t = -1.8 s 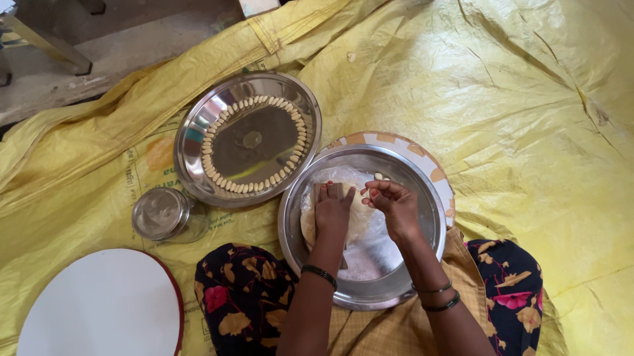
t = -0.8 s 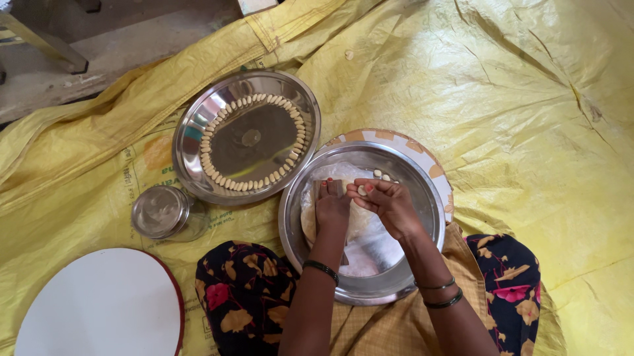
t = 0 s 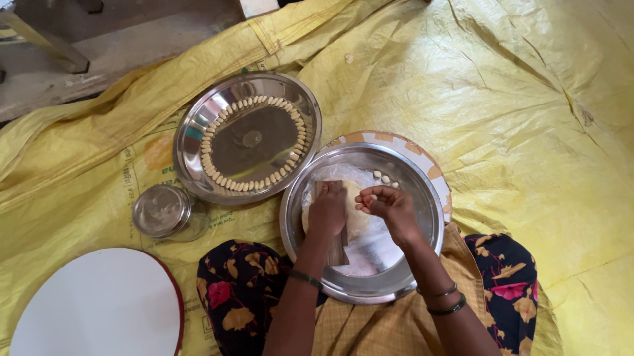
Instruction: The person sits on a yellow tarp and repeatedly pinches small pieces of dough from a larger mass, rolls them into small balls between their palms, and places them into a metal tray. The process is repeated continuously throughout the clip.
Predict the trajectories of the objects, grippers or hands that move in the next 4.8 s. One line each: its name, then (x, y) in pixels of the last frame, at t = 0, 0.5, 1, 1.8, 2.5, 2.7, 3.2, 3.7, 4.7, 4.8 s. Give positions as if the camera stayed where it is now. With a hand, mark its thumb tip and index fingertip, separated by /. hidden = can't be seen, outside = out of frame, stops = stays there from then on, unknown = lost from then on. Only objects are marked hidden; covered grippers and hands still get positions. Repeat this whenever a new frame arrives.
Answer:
small dough ball: (371, 198) hidden hidden (367, 193) (373, 199) (378, 200) (404, 183) (393, 197) hidden hidden
left hand: (346, 213)/(345, 187) (314, 175)/(350, 159) (310, 172)/(356, 157) (363, 193)/(365, 193) (367, 199)/(369, 204) (368, 198)/(371, 203) (373, 194)/(375, 204) (365, 199)/(369, 195) (328, 162)/(366, 151) (321, 160)/(360, 148)
right hand: (366, 198)/(362, 192) (338, 235)/(340, 196) (335, 245)/(337, 204) (371, 196)/(370, 188) (369, 206)/(369, 196) (374, 201)/(375, 196) (402, 183)/(395, 185) (395, 197)/(392, 189) (353, 225)/(355, 192) (345, 237)/(341, 201)

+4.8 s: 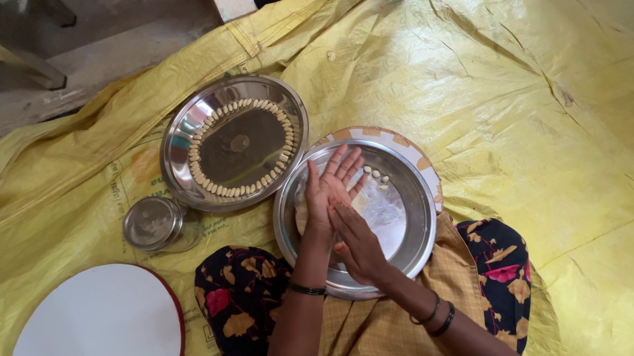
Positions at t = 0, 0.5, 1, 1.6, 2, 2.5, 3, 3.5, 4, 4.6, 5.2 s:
small dough ball: hidden hidden hidden hidden hidden hidden hidden hidden (366, 189) (391, 177) (382, 176)
left hand: (308, 163)/(346, 148) (301, 167)/(338, 147) (306, 166)/(350, 149) (301, 166)/(343, 148) (305, 165)/(348, 150) (302, 167)/(346, 149) (301, 165)/(345, 148) (307, 171)/(347, 159) (343, 173)/(348, 165) (355, 220)/(342, 185) (355, 231)/(344, 186)
right hand: (337, 237)/(331, 202) (329, 232)/(331, 198) (337, 234)/(337, 193) (333, 230)/(337, 193) (331, 234)/(338, 192) (328, 250)/(328, 202) (330, 239)/(337, 194) (334, 224)/(337, 185) (368, 198)/(367, 187) (393, 179)/(387, 169) (357, 204)/(359, 198)

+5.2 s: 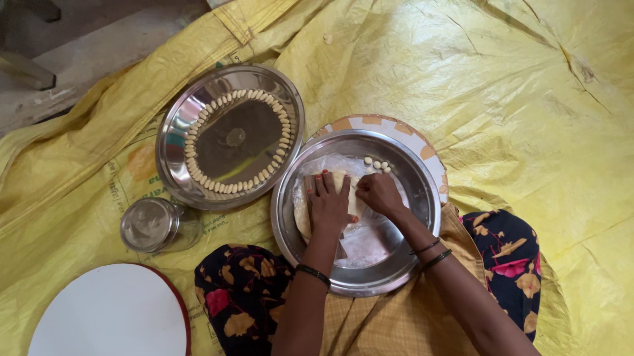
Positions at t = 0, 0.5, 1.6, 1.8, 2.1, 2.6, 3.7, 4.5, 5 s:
small dough ball: hidden (361, 189) (370, 180) (373, 177) (367, 169) (360, 184) (353, 191) (352, 188) (359, 192)
left hand: (357, 221)/(345, 175) (357, 220)/(345, 175) (357, 218)/(345, 174) (357, 218)/(345, 175) (355, 218)/(344, 174) (356, 181)/(360, 172) (352, 199)/(347, 175) (348, 188)/(338, 174) (349, 191)/(339, 183)
right hand: (359, 193)/(361, 186) (362, 191)/(363, 190) (371, 179)/(370, 176) (372, 176)/(372, 172) (378, 176)/(376, 172) (369, 185)/(362, 177) (357, 191)/(355, 184) (349, 194)/(348, 182) (353, 196)/(352, 190)

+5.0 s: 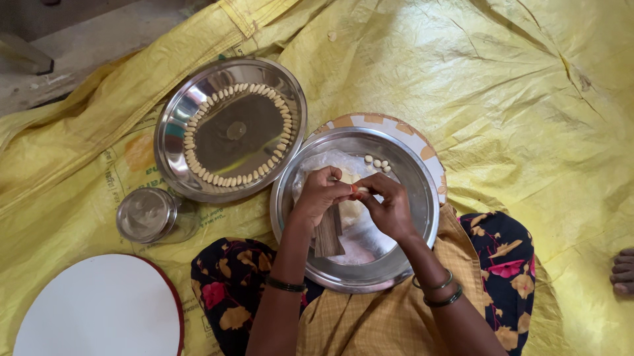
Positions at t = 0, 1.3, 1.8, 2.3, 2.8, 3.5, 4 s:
left hand: (351, 188)/(342, 179) (311, 159)/(343, 145) (300, 155)/(338, 138) (295, 156)/(335, 134) (292, 154)/(335, 134) (297, 154)/(340, 135) (290, 154)/(332, 131)
right hand: (355, 193)/(355, 187) (333, 216)/(331, 187) (331, 216)/(332, 178) (327, 226)/(325, 184) (328, 215)/(334, 174) (326, 219)/(332, 176) (321, 229)/(326, 182)

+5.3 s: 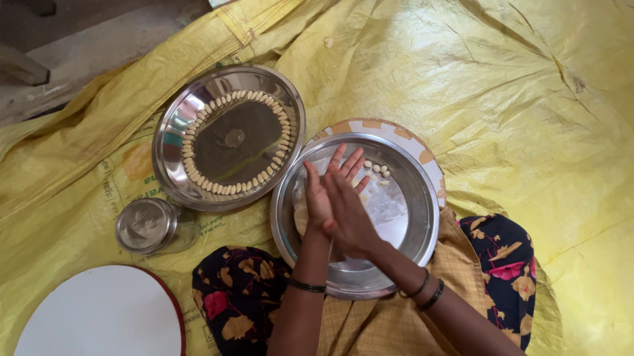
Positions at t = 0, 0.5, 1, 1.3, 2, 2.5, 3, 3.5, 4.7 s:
small dough ball: hidden hidden (386, 174) (380, 163) (370, 161) stops
small dough ball: hidden hidden hidden hidden hidden hidden hidden (364, 200) (370, 174)
left hand: (301, 163)/(343, 145) (301, 166)/(340, 148) (354, 195)/(345, 164) (346, 222)/(334, 173) (338, 221)/(336, 174) (339, 226)/(336, 177) (340, 219)/(338, 175) (338, 210)/(338, 171) (337, 217)/(337, 173)
right hand: (327, 223)/(333, 180) (329, 220)/(325, 184) (384, 176)/(384, 168) (387, 169)/(389, 156) (364, 190)/(360, 186) (364, 196)/(364, 190) (355, 212)/(354, 209) (366, 202)/(370, 197) (378, 172)/(374, 171)

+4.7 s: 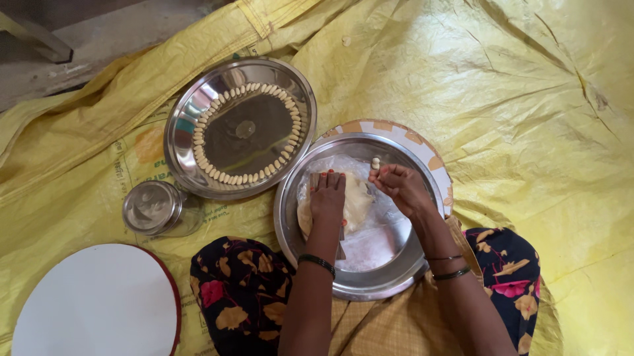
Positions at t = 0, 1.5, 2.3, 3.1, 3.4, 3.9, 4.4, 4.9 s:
small dough ball: (374, 174) (375, 188) (370, 186) (360, 193) hidden hidden hidden hidden
left hand: (339, 215)/(342, 171) (338, 215)/(342, 170) (340, 221)/(342, 171) (341, 224)/(339, 177) (307, 164)/(333, 153) (289, 167)/(332, 144) (296, 164)/(342, 146) (289, 164)/(335, 140)
right hand: (383, 173)/(380, 171) (373, 183)/(369, 179) (373, 182)/(367, 179) (367, 193)/(361, 186) (341, 212)/(339, 189) (319, 242)/(320, 200) (323, 232)/(329, 191) (320, 238)/(326, 192)

